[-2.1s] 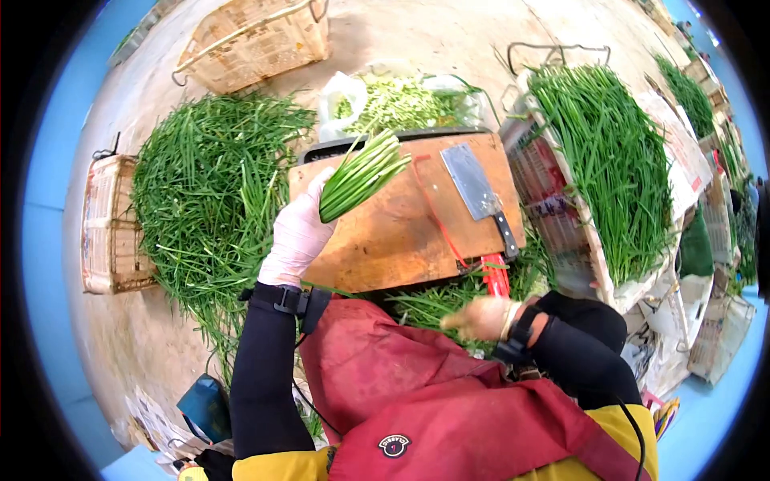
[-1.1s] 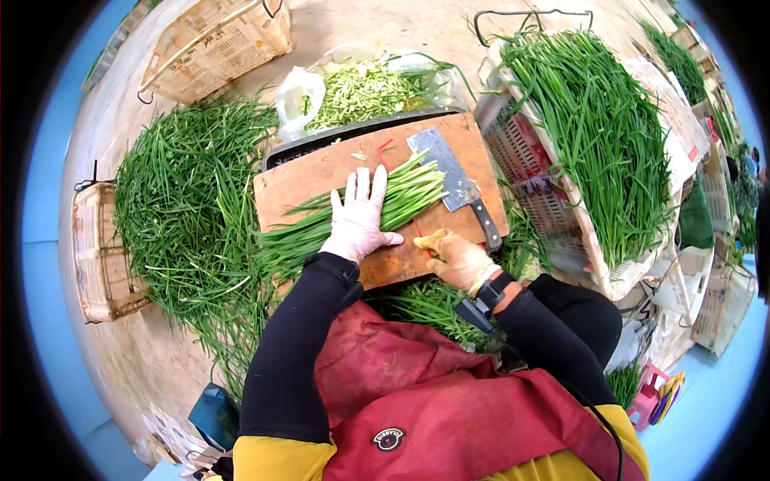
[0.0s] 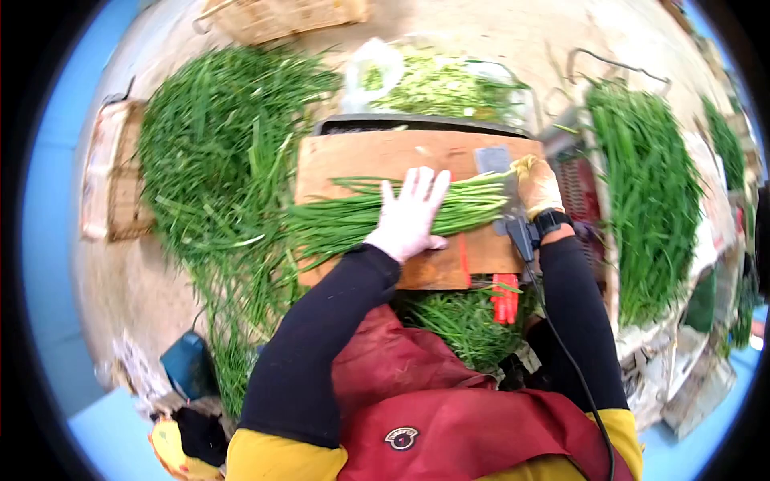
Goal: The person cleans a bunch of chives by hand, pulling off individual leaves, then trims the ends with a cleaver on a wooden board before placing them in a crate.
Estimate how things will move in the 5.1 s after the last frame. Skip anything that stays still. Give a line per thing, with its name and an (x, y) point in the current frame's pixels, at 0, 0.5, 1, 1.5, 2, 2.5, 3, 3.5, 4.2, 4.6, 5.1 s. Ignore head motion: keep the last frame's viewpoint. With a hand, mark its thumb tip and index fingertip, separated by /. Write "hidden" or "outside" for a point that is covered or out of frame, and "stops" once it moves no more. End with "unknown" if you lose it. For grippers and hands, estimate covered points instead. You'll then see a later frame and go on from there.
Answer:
small bunch of cleaned chives: (397, 214) (428, 210) stops
large bunch of long leafy chives: hidden hidden hidden hidden hidden hidden (630, 265) (633, 270) (638, 276) (645, 277) (649, 272)
left hand: (442, 240)/(445, 170) (446, 246)/(458, 174) (489, 247)/(511, 170) (509, 266)/(522, 200) (511, 257)/(518, 194) (509, 260)/(518, 194) (512, 262)/(523, 197) (524, 267)/(526, 200) (561, 290)/(575, 249) (614, 342)/(630, 330) (615, 344)/(631, 325)
right hand: (523, 164)/(522, 163) (553, 370)/(549, 355) (645, 338)/(654, 325) (647, 300)/(665, 302) (633, 315)/(656, 303) (621, 311)/(650, 293) (614, 323)/(646, 296) (629, 317)/(641, 301) (641, 319)/(644, 298) (641, 320)/(639, 300) (637, 325)/(649, 302)

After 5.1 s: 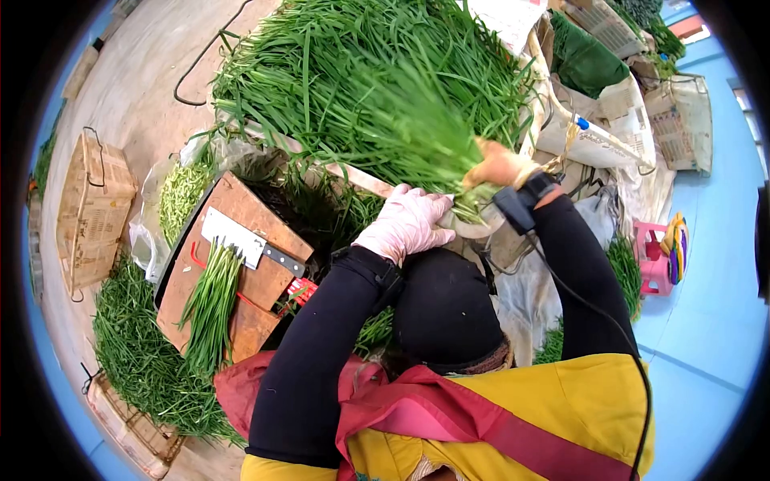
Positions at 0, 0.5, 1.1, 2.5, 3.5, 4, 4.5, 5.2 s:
large bunch of long leafy chives: (421, 120) (416, 131) (438, 117) (621, 5) (573, 8) (317, 203) (214, 350) (195, 356)
left hand: (447, 232)/(453, 191) (453, 232)/(439, 204) (467, 227)/(445, 179) (444, 192)/(448, 163) (469, 214)/(470, 165) (314, 297)/(370, 232) (169, 413)/(179, 325) (157, 394)/(147, 329)
right hand: (468, 180)/(470, 138) (451, 199)/(461, 139) (476, 177)/(464, 146) (660, 166)/(631, 105) (620, 234)/(587, 158) (446, 361)/(425, 267) (373, 435)/(314, 373) (335, 444)/(309, 412)

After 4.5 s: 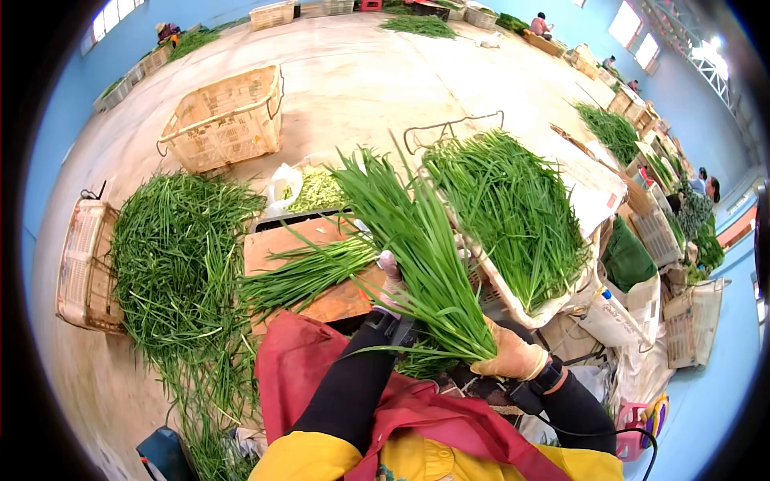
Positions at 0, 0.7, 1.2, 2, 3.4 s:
large bunch of long leafy chives: (421, 259) (353, 265) (342, 276) (319, 311) (426, 361)
left hand: (382, 251)/(446, 226) (283, 255)/(337, 219) (319, 248)/(353, 228) (301, 294)/(326, 266) (466, 394)/(469, 377)
right hand: (473, 364)/(468, 305) (428, 373)/(415, 348) (415, 375)/(401, 353) (412, 386)/(395, 369) (423, 402)/(417, 342)

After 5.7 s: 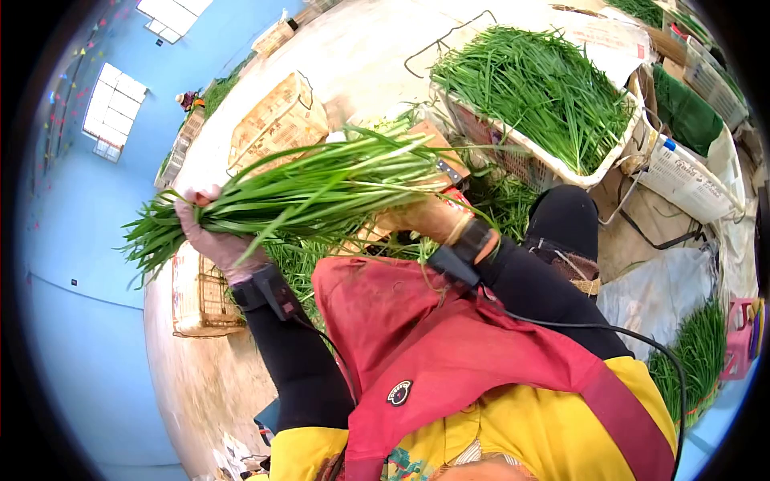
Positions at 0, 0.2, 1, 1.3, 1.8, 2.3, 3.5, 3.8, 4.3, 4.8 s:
large bunch of long leafy chives: (289, 202) (276, 213) (254, 252) (264, 255) (255, 272) (255, 268) (262, 252) (266, 249) (267, 243) (270, 236)
left hand: (177, 201)/(194, 191) (169, 222)/(183, 219) (164, 263)/(181, 268) (181, 269)/(198, 269) (197, 288)/(208, 283) (202, 269)/(219, 269) (189, 244)/(206, 253) (193, 236)/(211, 249) (184, 236)/(205, 245) (192, 221)/(214, 228)
right hand: (377, 213)/(360, 187) (418, 207)/(410, 198) (451, 226)/(456, 221) (398, 235)/(376, 209) (447, 228)/(447, 224) (431, 227)/(439, 227) (464, 245)/(465, 243) (389, 257)/(370, 228) (472, 244)/(474, 238) (382, 243)/(375, 224)

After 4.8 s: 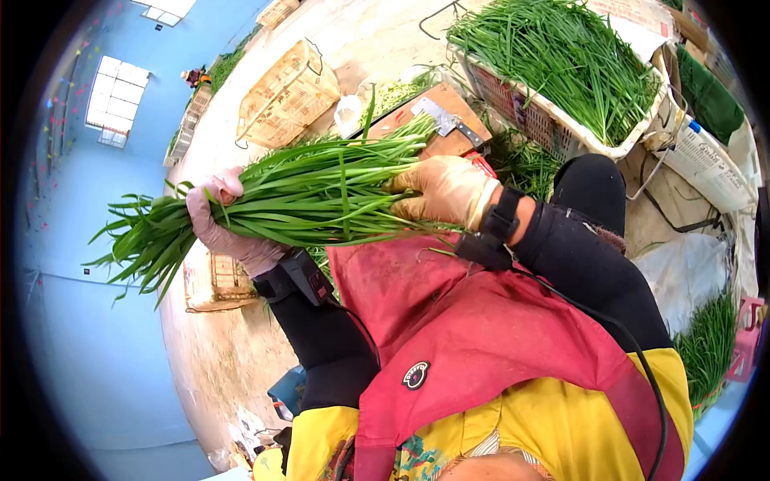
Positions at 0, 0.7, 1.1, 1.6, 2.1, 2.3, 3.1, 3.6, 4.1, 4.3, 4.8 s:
large bunch of long leafy chives: (277, 201) (279, 199) (299, 202) (319, 209) (346, 237) (349, 247) (351, 243) (350, 240) (347, 246) stops
left hand: (189, 191)/(214, 196) (188, 194)/(201, 189) (213, 206)/(226, 198) (228, 227)/(238, 218) (275, 261)/(283, 255) (279, 265)/(287, 260) (284, 250)/(294, 246) stops
right hand: (404, 206)/(396, 186) (490, 224)/(482, 207) (426, 166)/(409, 181) (460, 154)/(433, 153) (441, 173)/(412, 181) (427, 186)/(400, 199) (428, 199)/(419, 192) (434, 197)/(426, 190) (419, 232)/(428, 211) (403, 216)/(411, 221) (401, 213)/(399, 217)

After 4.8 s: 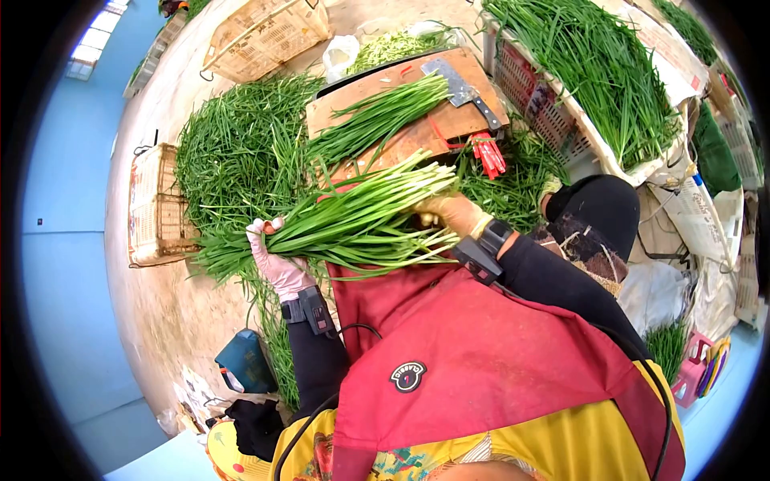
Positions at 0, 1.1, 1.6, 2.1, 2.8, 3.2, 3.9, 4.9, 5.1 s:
left hand: (249, 226)/(259, 222) (256, 227)/(266, 224) (250, 231)/(258, 224) (252, 231)/(259, 223) (254, 245)/(265, 232) stops
right hand: (413, 199)/(406, 200) (495, 152)/(475, 138) (475, 142)/(468, 142) (426, 174)/(428, 170) (456, 195)/(445, 182) (430, 247)/(416, 241) (489, 220)/(496, 226) (393, 221)/(383, 204) (405, 224)/(396, 213)

